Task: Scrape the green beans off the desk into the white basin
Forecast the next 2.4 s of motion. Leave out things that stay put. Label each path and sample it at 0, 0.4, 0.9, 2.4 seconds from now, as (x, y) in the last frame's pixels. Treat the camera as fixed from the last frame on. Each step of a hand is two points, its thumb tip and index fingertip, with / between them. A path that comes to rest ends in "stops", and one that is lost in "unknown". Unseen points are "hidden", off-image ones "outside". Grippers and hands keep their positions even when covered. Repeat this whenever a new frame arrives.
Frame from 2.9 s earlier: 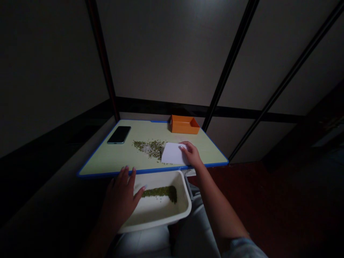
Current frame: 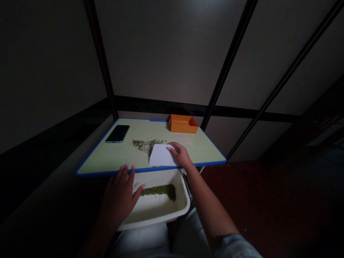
white paper card: (163, 156) (159, 159) (173, 145) (174, 153)
right hand: (169, 148)/(167, 146) (165, 150)/(163, 148) (183, 142)/(184, 144) (182, 158)/(179, 159)

